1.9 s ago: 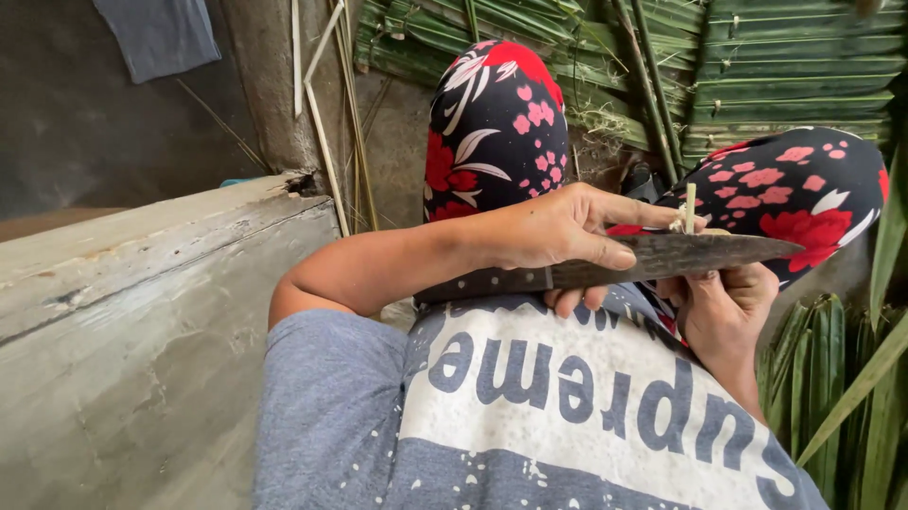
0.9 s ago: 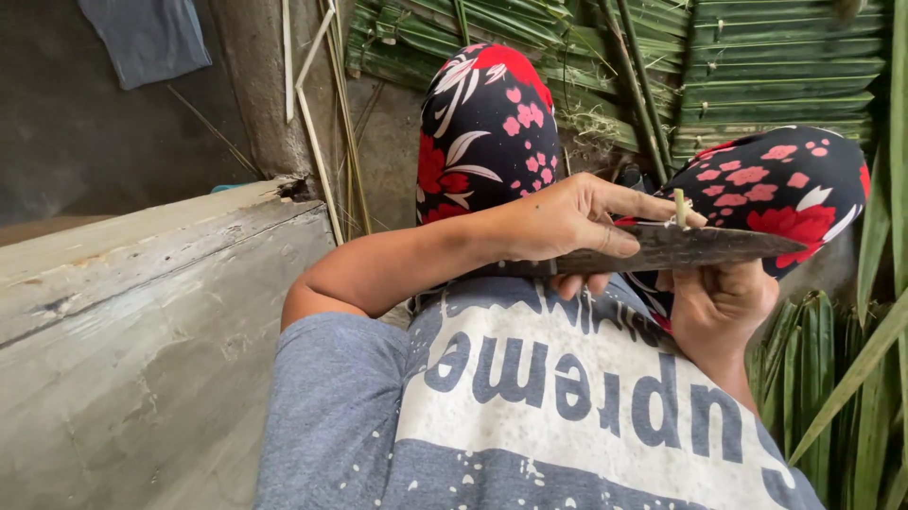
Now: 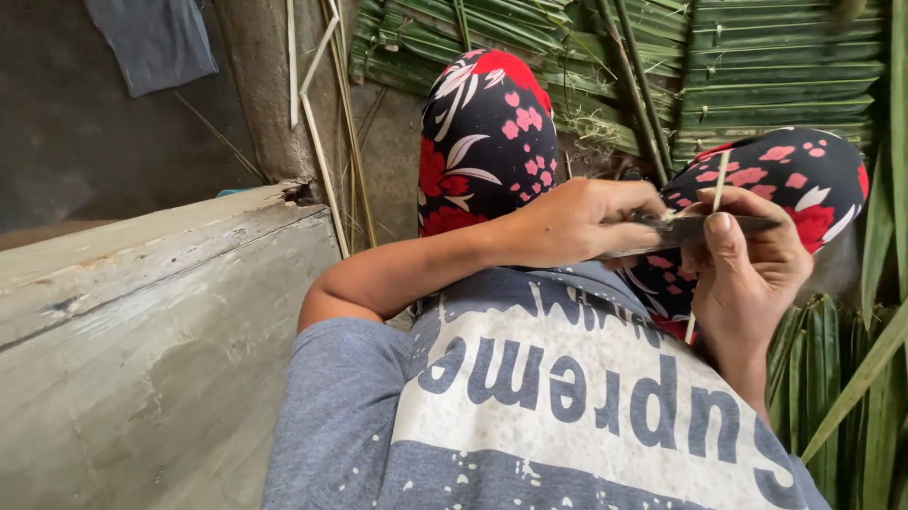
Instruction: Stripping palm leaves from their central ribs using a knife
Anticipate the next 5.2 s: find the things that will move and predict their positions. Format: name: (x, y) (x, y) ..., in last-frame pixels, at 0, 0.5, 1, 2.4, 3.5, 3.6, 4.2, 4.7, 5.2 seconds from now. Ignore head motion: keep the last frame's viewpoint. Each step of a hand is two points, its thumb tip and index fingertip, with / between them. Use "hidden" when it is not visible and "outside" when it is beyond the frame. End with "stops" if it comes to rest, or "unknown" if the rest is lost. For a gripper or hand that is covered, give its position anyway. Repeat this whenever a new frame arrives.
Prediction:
large dark knife: (645, 238) (624, 240) (645, 179) (610, 91) (686, 276) (674, 310) (678, 327) (556, 95) (622, 153)
thin green palm rib strip: (708, 241) (708, 244) (690, 267) (676, 335) hidden hidden (688, 311) (710, 308) (700, 271)
left hand: (648, 241)/(655, 241) (626, 218)/(649, 154) (616, 185)/(605, 197) (608, 92)/(590, 127) (666, 268)/(641, 282) (666, 303)/(647, 315) (660, 317)/(630, 321) (563, 72)/(556, 93) (592, 156)/(589, 171)
right hand: (717, 218)/(725, 197) (713, 220)/(723, 194) (713, 235)/(695, 208) (680, 328)/(673, 359) (706, 306)/(702, 278) (699, 312)/(685, 300) (704, 311)/(676, 322) (716, 300)/(700, 319) (706, 279)/(699, 238)

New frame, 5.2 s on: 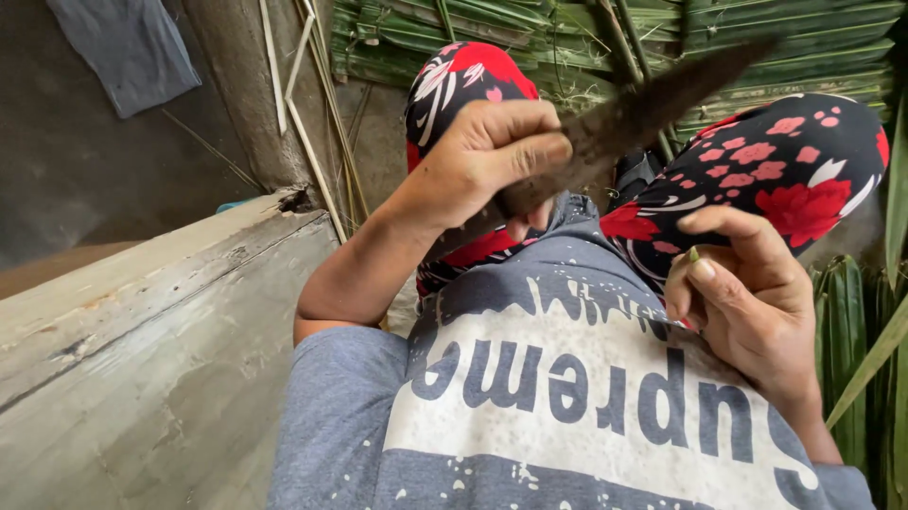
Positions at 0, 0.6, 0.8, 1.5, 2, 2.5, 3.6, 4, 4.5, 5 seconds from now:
large dark knife: (593, 144) (641, 268) (639, 275) (626, 155) (623, 234) (635, 267) (655, 240) (660, 239) (586, 84) (595, 125)
thin green palm rib strip: (694, 258) (685, 223) (682, 211) (701, 259) (685, 255) (676, 221) (708, 197) (722, 202) (695, 205) (685, 195)
left hand: (562, 150)/(561, 166) (607, 271)/(679, 220) (611, 276)/(681, 226) (583, 174)/(624, 107) (594, 236)/(649, 173) (615, 268)/(668, 227) (636, 245)/(696, 176) (643, 244)/(697, 194) (549, 103)/(557, 18) (561, 145)/(586, 60)
right hand: (700, 265)/(690, 223) (710, 258)/(699, 245) (718, 265)/(696, 252) (721, 251)/(692, 246) (707, 261)/(712, 238) (686, 268)/(700, 246) (704, 218)/(747, 213) (710, 213)/(753, 214) (701, 209)/(709, 204) (697, 205)/(709, 179)

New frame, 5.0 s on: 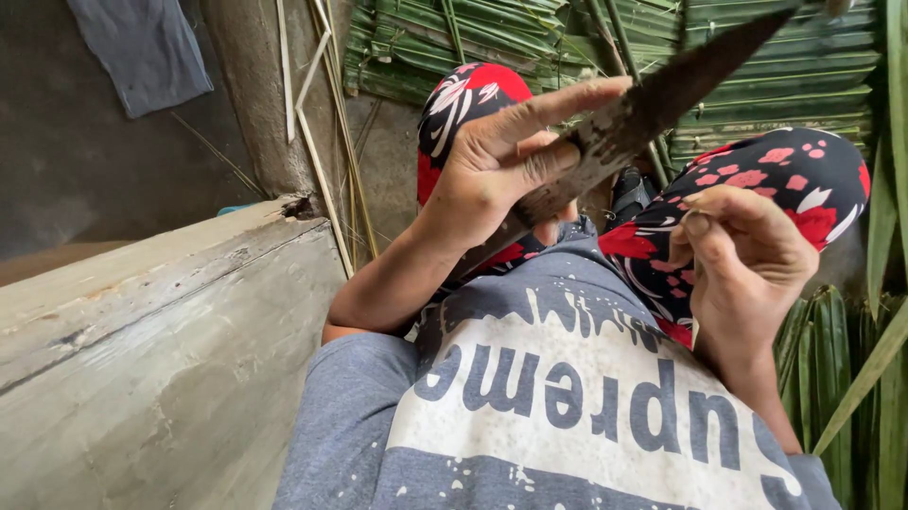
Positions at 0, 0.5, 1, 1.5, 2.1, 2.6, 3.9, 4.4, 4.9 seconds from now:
large dark knife: (607, 142) (640, 219) (640, 200) (640, 237) (642, 245) (653, 257) (654, 254) (639, 247) (657, 244)
thin green palm rib strip: (687, 213) (695, 300) (700, 285) (684, 276) (649, 210) (646, 212) (662, 207) (679, 191) (617, 198)
left hand: (575, 160)/(601, 83) (618, 216)/(660, 153) (610, 203)/(661, 157) (621, 234)/(666, 197) (626, 242)/(663, 210) (630, 245)/(665, 196) (633, 242)/(672, 195) (621, 236)/(664, 185) (640, 234)/(680, 186)
right hand: (698, 223)/(710, 198) (702, 227)/(732, 175) (690, 231)/(688, 208) (687, 233)/(674, 206) (661, 248)/(659, 212) (657, 254)/(649, 252) (676, 240)/(666, 259) (693, 243)/(685, 229) (638, 253)/(634, 249)

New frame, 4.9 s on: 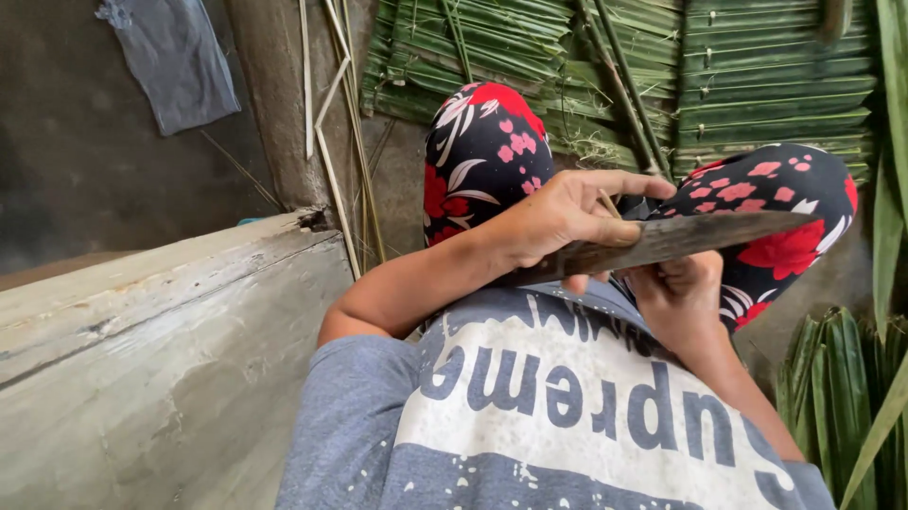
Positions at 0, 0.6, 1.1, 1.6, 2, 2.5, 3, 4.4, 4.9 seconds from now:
large dark knife: (645, 242) (643, 199) (625, 157) (485, 63) (449, 80) stops
thin green palm rib strip: (613, 210) (655, 217) (682, 203) (710, 284) (712, 246) (729, 221) (751, 173) (721, 187) (720, 190)
left hand: (631, 236)/(669, 194) (622, 205)/(649, 188) (592, 162)/(619, 102) (473, 74)/(475, 38) (600, 119)/(570, 139) (744, 258)/(738, 261) (710, 139)/(693, 149) outside outside
right hand: (633, 262)/(629, 257) (656, 234)/(650, 225) (673, 223)/(681, 206) (699, 220)/(676, 185) (701, 151)/(693, 105) (709, 64)/(718, 3) (790, 21)/outside (751, 63)/outside (758, 57)/outside

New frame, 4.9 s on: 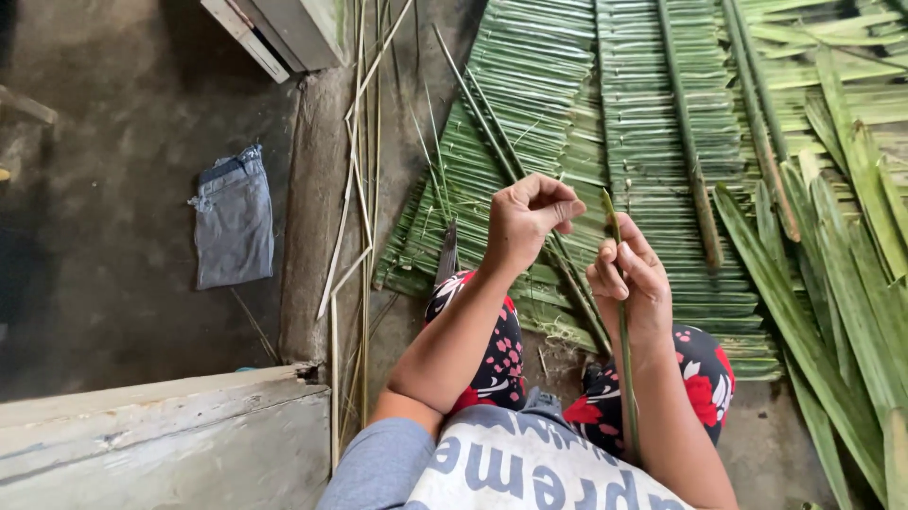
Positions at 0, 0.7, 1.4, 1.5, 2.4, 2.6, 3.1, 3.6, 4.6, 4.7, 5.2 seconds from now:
thin green palm rib strip: (624, 326) (617, 323) (617, 333) (618, 331) (624, 318) (623, 322) (622, 310) (639, 296) (627, 305) (629, 305) (617, 299)
left hand: (584, 207)/(571, 202) (592, 195)/(591, 178) (605, 219)/(602, 218) (609, 225)/(610, 228) (616, 240)/(611, 235) (612, 243)/(606, 241) (607, 239)/(604, 242) (572, 202)/(558, 227) (617, 254)/(613, 248) (622, 257)/(618, 252) (612, 234)/(610, 232)
right hand: (624, 248)/(618, 213) (616, 251)/(606, 215) (622, 244)/(616, 213) (625, 242)/(618, 210) (631, 209)/(647, 175) (633, 216)/(649, 183) (631, 214)/(654, 180) (658, 180)/(642, 172) (659, 182)/(634, 178) (662, 182)/(643, 212) (642, 191)/(599, 210)

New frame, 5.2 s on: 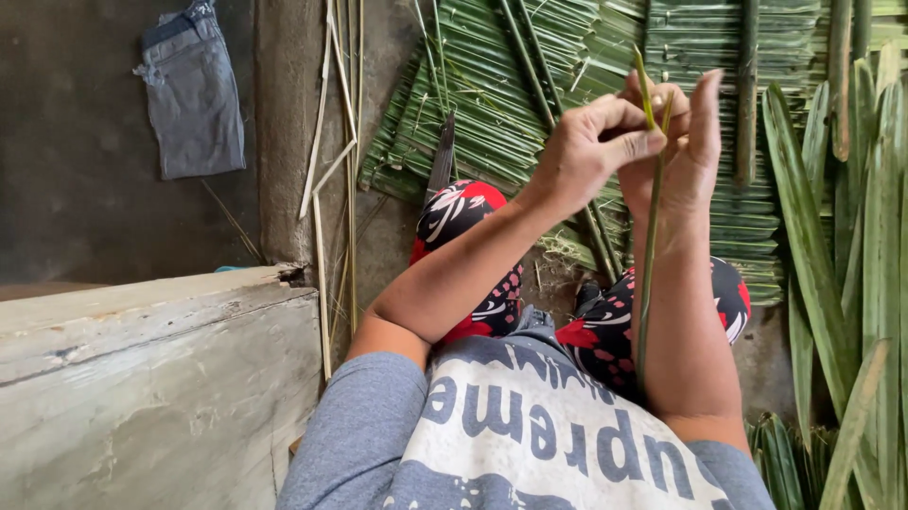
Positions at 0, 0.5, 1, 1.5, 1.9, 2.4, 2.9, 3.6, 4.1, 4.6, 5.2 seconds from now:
thin green palm rib strip: (651, 227) (652, 224) (658, 215) (664, 213) (657, 206) (667, 209) (657, 204) (657, 206) (648, 204) (659, 204) (660, 206)
left hand: (661, 144)/(656, 140) (666, 153)/(661, 149) (668, 161)/(665, 160) (673, 183)/(665, 179) (669, 153)/(665, 151) (678, 183)/(670, 180) (670, 154)/(665, 152) (665, 159)/(660, 168) (657, 138)/(653, 150) (668, 162)/(663, 169) (671, 172)/(660, 177)
right hand: (719, 86)/(650, 110) (706, 80)/(678, 137) (704, 84)/(675, 98) (720, 66)/(705, 42) (704, 59)/(656, 42) (722, 54)/(680, 62) (702, 59)/(658, 60) (701, 62)/(665, 56) (685, 62)/(654, 55) (706, 54)/(668, 48) (717, 62)/(684, 56)

